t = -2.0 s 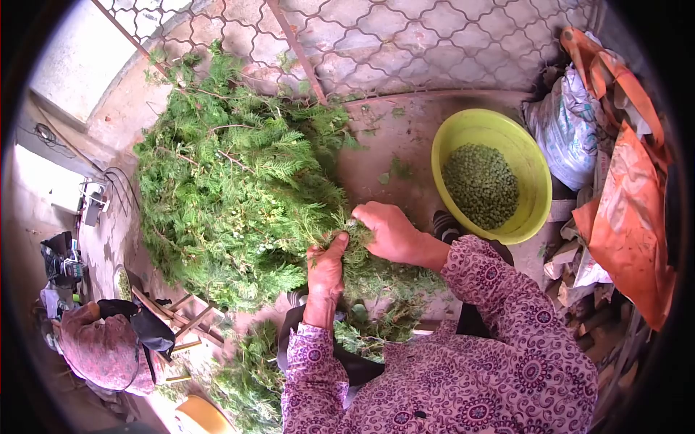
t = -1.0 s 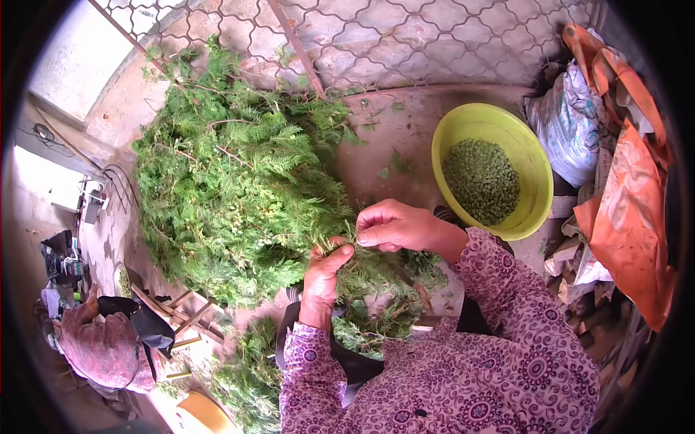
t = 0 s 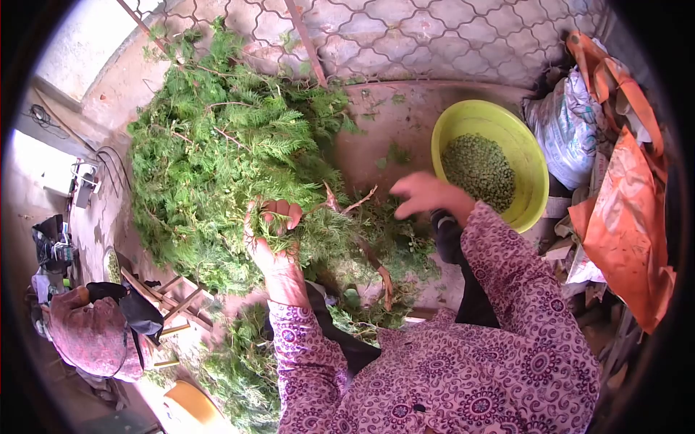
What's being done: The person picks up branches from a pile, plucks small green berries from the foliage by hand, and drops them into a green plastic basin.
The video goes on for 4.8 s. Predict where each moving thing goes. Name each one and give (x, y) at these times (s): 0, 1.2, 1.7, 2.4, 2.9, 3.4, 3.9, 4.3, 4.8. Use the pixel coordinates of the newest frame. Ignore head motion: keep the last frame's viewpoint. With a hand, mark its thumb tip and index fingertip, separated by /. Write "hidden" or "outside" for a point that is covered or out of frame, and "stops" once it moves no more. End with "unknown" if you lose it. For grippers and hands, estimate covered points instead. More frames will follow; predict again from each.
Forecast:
forked woody cypress branch: (350, 230) (386, 170) (411, 148) (304, 165) (282, 214) (288, 218) (314, 203) (340, 225) (342, 233)
left hand: (254, 241)/(256, 205) (266, 204)/(274, 186) (342, 207)/(329, 188) (350, 212)/(347, 194) (286, 200)/(294, 187) (272, 196)/(285, 185) (294, 194)/(320, 184) (359, 227)/(349, 210) (354, 221)/(350, 203)
right hand: (400, 215)/(394, 190) (385, 162)/(384, 169) (414, 131)/(408, 141) (381, 146)/(364, 159) (380, 179)/(373, 181) (354, 224)/(342, 210) (357, 221)/(353, 210) (372, 224)/(367, 214) (389, 209)/(373, 195)

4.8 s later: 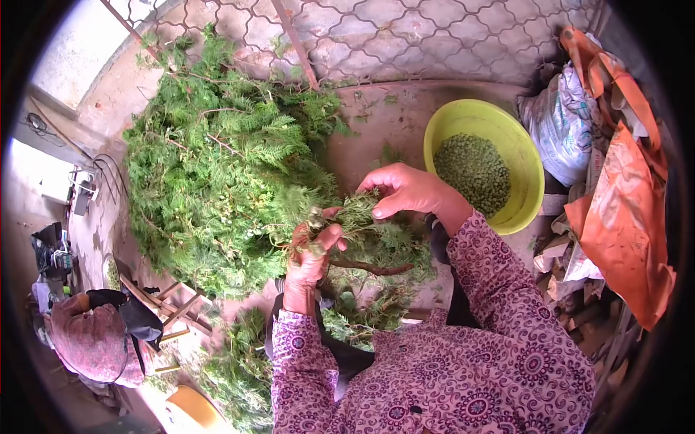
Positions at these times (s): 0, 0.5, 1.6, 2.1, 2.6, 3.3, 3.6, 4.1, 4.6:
forked woody cypress branch: (331, 239) (328, 236) (326, 238) (334, 244) (331, 250) (313, 258) (311, 257) (302, 258) (274, 278)
left hand: (342, 227)/(338, 209) (333, 228)/(328, 219) (326, 236)/(318, 224) (338, 236)/(313, 223) (326, 234)/(310, 222) (303, 237)/(291, 227) (298, 237)/(287, 225) (287, 236)/(276, 229) (249, 257)/(242, 251)
right hand: (377, 214)/(362, 200) (372, 209)/(362, 206) (378, 171)/(376, 167) (390, 160)/(387, 162) (445, 164)/(435, 171) (503, 149)/(497, 154) (512, 147)/(506, 151) (514, 155)/(514, 150) (514, 169)/(510, 172)

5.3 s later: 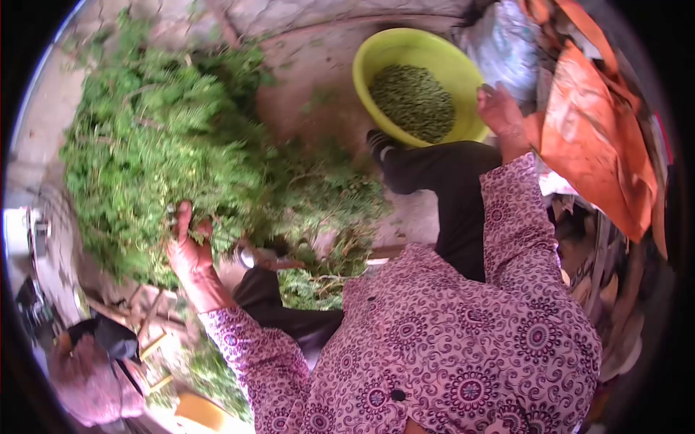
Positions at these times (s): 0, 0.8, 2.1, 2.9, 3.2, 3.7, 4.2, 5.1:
forked woody cypress branch: (223, 222) (288, 233) (285, 203) (244, 192) (246, 198) (251, 194) (250, 188) (252, 177)
left hand: (186, 207)/(178, 203) (244, 222)/(233, 220) (252, 207)/(240, 207) (211, 171)/(210, 170) (222, 167)/(224, 164) (265, 176)/(259, 175) (257, 177)/(257, 172) (254, 169)/(249, 169)
right hand: (498, 82)/(484, 86) (515, 158)/(507, 158) (502, 170)/(495, 172) (511, 132)/(501, 136) (500, 68)/(487, 69) (313, 97)/(307, 103) (288, 170)/(276, 167) (285, 110)/(283, 122)

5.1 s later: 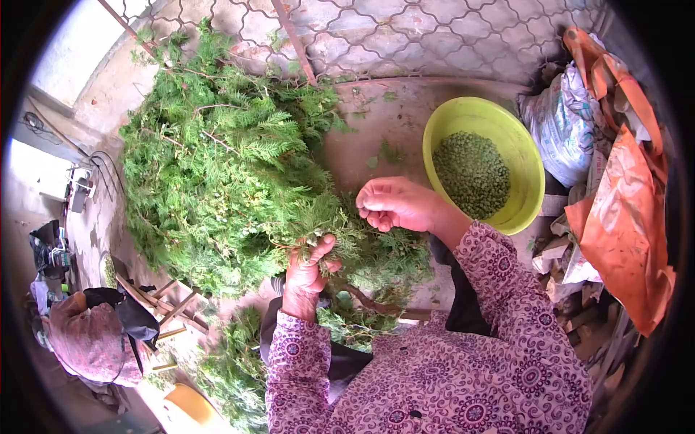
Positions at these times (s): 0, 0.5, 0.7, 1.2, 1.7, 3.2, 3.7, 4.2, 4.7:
forked woody cypress branch: (326, 244) (329, 242) (330, 243) (320, 242) (329, 241) (328, 234) (338, 231) (345, 235) (329, 232)
left hand: (330, 239)/(323, 235) (340, 238)/(334, 230) (340, 236)/(332, 230) (319, 228)/(316, 227) (335, 233)/(327, 223) (347, 237)/(334, 229) (354, 231)/(346, 214) (350, 243)/(356, 235) (340, 230)/(342, 232)
right hand: (368, 197)/(363, 205) (358, 219)/(356, 213) (364, 200)/(363, 197) (360, 219)/(348, 212) (374, 203)/(370, 198) (352, 234)/(347, 214) (363, 222)/(359, 212) (377, 222)/(381, 219) (451, 153)/(454, 139)

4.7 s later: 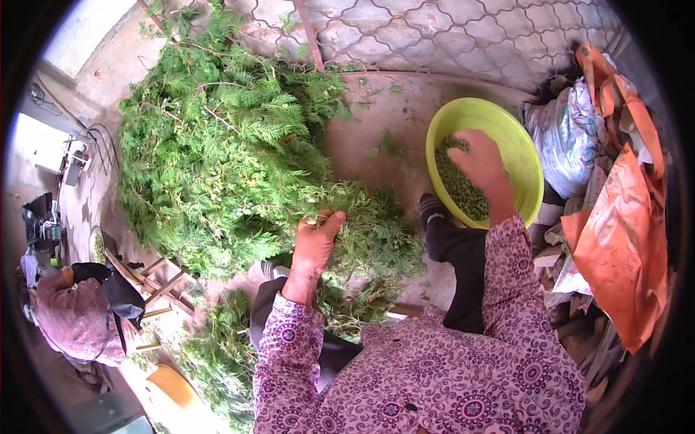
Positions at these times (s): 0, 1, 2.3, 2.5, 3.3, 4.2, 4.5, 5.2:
forked woody cypress branch: (329, 217) (337, 209) (334, 207) (333, 209) (325, 210) (342, 213) (347, 218) (316, 223)
left hand: (341, 216)/(342, 218) (353, 214)/(352, 220) (363, 222)/(363, 222) (359, 224)/(358, 226) (354, 215)/(361, 214) (353, 220)/(349, 216) (343, 221)/(335, 215) (233, 237)/(235, 204)
right hand: (458, 150)/(461, 136) (369, 232)/(364, 211) (365, 223)/(363, 203) (361, 213)/(368, 191) (386, 197)/(401, 220) (364, 204)/(365, 199) (377, 185)/(387, 181) (392, 172)/(393, 136)

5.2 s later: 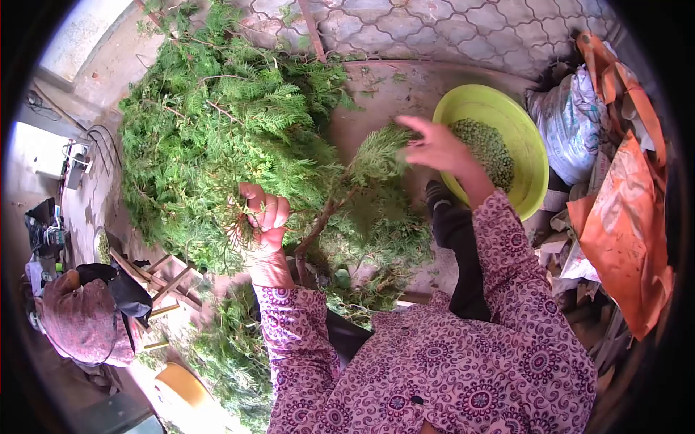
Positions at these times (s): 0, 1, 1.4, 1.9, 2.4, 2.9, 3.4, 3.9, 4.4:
forked woody cypress branch: (329, 206) (374, 160) (360, 231) (126, 322) hidden hidden hidden hidden hidden
small green cypress sprig: hidden hidden hidden (366, 209) (366, 209) (366, 209) (366, 209) (355, 202) (340, 165)
left hand: (244, 223)/(245, 190) (370, 213)/(354, 175) (342, 220)/(341, 212) (139, 374)/(139, 368) (200, 384)/(204, 380) (323, 222)/(311, 208) (298, 208)/(300, 200) (287, 207)/(295, 201) (335, 217)/(342, 220)
right hand: (402, 155)/(401, 120) (372, 237)/(369, 228) (436, 219)/(431, 196) (497, 175)/(493, 166) (490, 172)/(494, 172) (413, 197)/(417, 204) (385, 195)/(377, 203) (368, 204)/(368, 201) (351, 260)/(344, 257)

